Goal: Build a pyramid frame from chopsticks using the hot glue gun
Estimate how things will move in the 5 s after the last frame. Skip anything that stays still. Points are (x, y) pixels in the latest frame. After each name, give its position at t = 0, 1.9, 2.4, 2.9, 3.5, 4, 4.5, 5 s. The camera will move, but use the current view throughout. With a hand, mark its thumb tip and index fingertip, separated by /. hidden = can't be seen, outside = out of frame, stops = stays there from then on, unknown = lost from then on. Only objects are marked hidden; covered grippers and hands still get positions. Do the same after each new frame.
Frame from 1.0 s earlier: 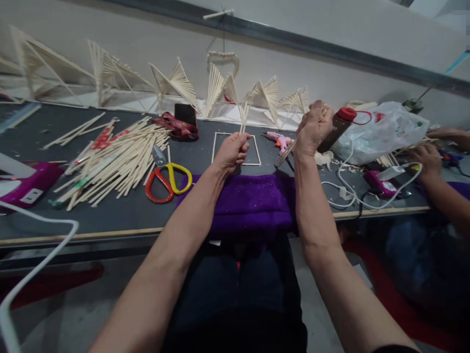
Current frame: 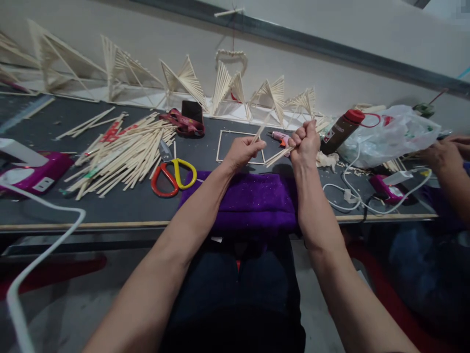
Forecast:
small bundle of wooden chopsticks: (294, 146) (204, 143) (208, 145) (208, 145) (212, 143) (214, 142) (212, 141) (208, 137)
single wooden chopstick: (260, 130) (265, 150) (264, 131) (275, 134) (285, 136) stops
single wooden chopstick: (258, 132) (266, 153) (262, 133) (274, 136) (283, 138) stops
left hand: (266, 145)/(262, 152) (196, 150)/(195, 140) (266, 156)/(263, 164) (245, 137)/(245, 134) unknown
right hand: (315, 107)/(302, 127) (262, 127)/(261, 136) (259, 136)/(253, 136) unknown

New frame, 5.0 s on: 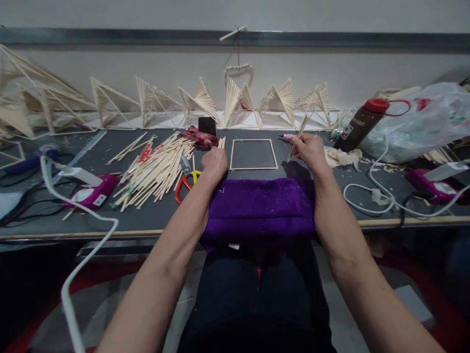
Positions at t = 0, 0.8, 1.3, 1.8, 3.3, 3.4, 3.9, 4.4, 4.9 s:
small bundle of wooden chopsticks: (221, 147) (216, 155) stops
single wooden chopstick: (298, 137) (297, 134) (271, 143) (267, 141) (272, 143) (273, 144) (273, 145) (275, 140) (277, 139)
single wooden chopstick: (297, 138) (295, 136) (268, 143) (265, 141) (249, 134) (245, 130) (227, 137) (224, 137) (226, 134)
left hand: (221, 159)/(224, 158) (238, 153)/(242, 150) (263, 163)/(262, 165) (263, 161)/(262, 163) (254, 153)/(254, 150) (251, 151)/(251, 149) (235, 146)/(232, 144) stops
right hand: (289, 136)/(291, 147) (286, 134)/(287, 146) (259, 144)/(261, 157) (257, 147)/(261, 153) (265, 144)/(270, 150) (267, 143)/(273, 150) (270, 144)/(273, 151) (270, 145)/(272, 152) (271, 141)/(273, 149)

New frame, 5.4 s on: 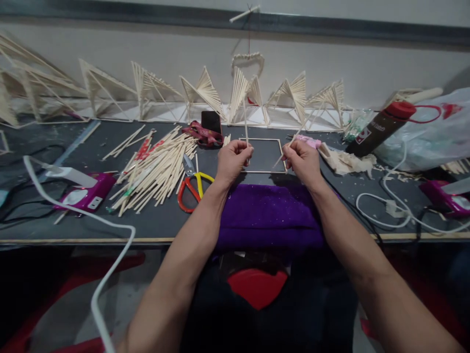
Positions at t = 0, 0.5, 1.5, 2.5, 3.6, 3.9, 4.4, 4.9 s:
single wooden chopstick: (286, 150) (286, 144) (291, 148) (293, 143) (267, 138) (268, 139) stops
single wooden chopstick: (246, 131) (245, 131) (235, 134) (240, 141) (250, 134) (254, 132) (255, 131) (253, 135)
pink hot glue gun: (308, 142) (308, 142) (308, 142) (308, 142) (310, 143) (309, 142) (308, 140) (324, 104)
left hand: (251, 150)/(250, 150) (250, 149)/(249, 150) (244, 144)/(243, 148) (249, 156)/(251, 152) (272, 138)/(271, 140) (275, 141)/(273, 144) (275, 143)/(271, 146) (270, 141)/(269, 144)
right hand: (282, 148)/(284, 156) (281, 147)/(283, 155) (290, 145)/(293, 153) (286, 151)/(291, 157) (323, 145)/(318, 150) (314, 150)/(313, 151) (308, 149)/(310, 154) (321, 121)/(319, 122)

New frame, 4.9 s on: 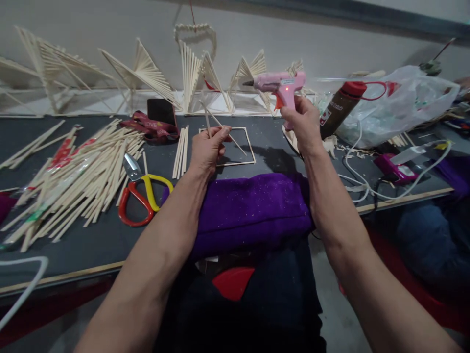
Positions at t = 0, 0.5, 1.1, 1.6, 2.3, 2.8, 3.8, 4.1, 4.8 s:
single wooden chopstick: (226, 132) (217, 132) (212, 132) (211, 132) (211, 131) (211, 132) (210, 131) (213, 133) (225, 133)
single wooden chopstick: (208, 126) (204, 128) (195, 131) (193, 131) (193, 130) (193, 130) (193, 129) (196, 129) (214, 128)
pink hot glue gun: (281, 84) (280, 131) (271, 128) (271, 129) (271, 129) (272, 129) (269, 129) (269, 131) (281, 128)
left hand: (230, 131)/(229, 134) (225, 123)/(220, 135) (222, 119)/(214, 134) (218, 120)/(213, 134) (212, 123)/(213, 134) (215, 121)/(212, 133) (209, 125)/(212, 133) (215, 126)/(216, 134) (234, 131)/(230, 138)
right hand: (282, 105)/(281, 107) (282, 143)/(282, 139) (275, 139)/(278, 140) (274, 142)/(278, 143) (273, 143)/(280, 143) (274, 142)/(279, 140) (272, 143)/(277, 141) (273, 145)/(277, 142) (277, 136)/(284, 137)

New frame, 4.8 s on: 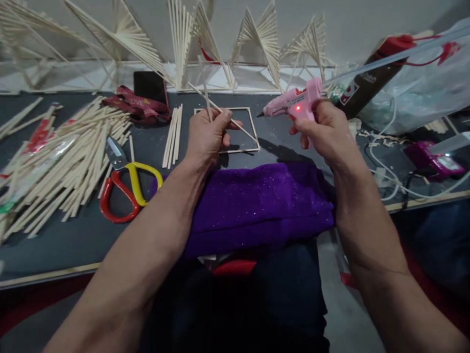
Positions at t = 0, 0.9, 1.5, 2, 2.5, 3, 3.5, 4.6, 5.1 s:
single wooden chopstick: (222, 112) (232, 111) (234, 111) (241, 107) (246, 106) (254, 105) (259, 107) (254, 108) (255, 107)
single wooden chopstick: (208, 104) (229, 99) (230, 99) (243, 99) (250, 98) (259, 96) (265, 97) (243, 113) (251, 113)
pink hot glue gun: (296, 102) (280, 116) (273, 123) (279, 124) stops
left hand: (234, 109)/(229, 118) (243, 118)/(241, 119) (245, 119)/(241, 118) (251, 117)/(250, 121) (254, 114)/(249, 125) (257, 117)/(257, 126) (260, 118)/(259, 128) (246, 149)/(251, 135) (252, 141)/(256, 135)

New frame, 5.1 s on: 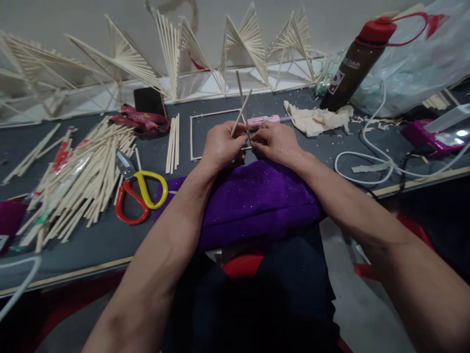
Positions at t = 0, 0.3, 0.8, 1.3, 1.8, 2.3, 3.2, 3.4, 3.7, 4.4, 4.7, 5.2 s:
single wooden chopstick: (241, 114) (245, 118) (248, 117) (252, 120) (253, 121) (254, 121) (223, 118) (165, 117) (197, 104) (170, 91) (166, 92) (172, 95)
pink hot glue gun: (264, 122) (264, 122) (264, 122) (264, 122) (264, 122) (264, 122) (265, 123) (267, 124) (277, 106) (311, 45) (279, 81) (268, 92)
left hand: (245, 140)/(248, 133) (246, 144)/(250, 135) (247, 143)/(248, 139) (246, 150)/(249, 141) (246, 147)/(247, 139) (245, 146)/(248, 140) (236, 136)/(230, 133) (195, 103)/(199, 109) (205, 104)/(214, 110) (168, 76)/(172, 87) (163, 77)/(171, 89) (170, 84)/(171, 94)
right hand: (256, 142)/(251, 141) (254, 137)/(248, 134) (253, 132)/(248, 136) (255, 134)/(248, 138) (251, 135)/(246, 136) (252, 135)/(246, 137) (270, 123)/(273, 125) (268, 135)/(277, 136) (280, 114)/(285, 120) (292, 105)/(285, 83) (272, 120)/(275, 123) (266, 121)/(274, 132)

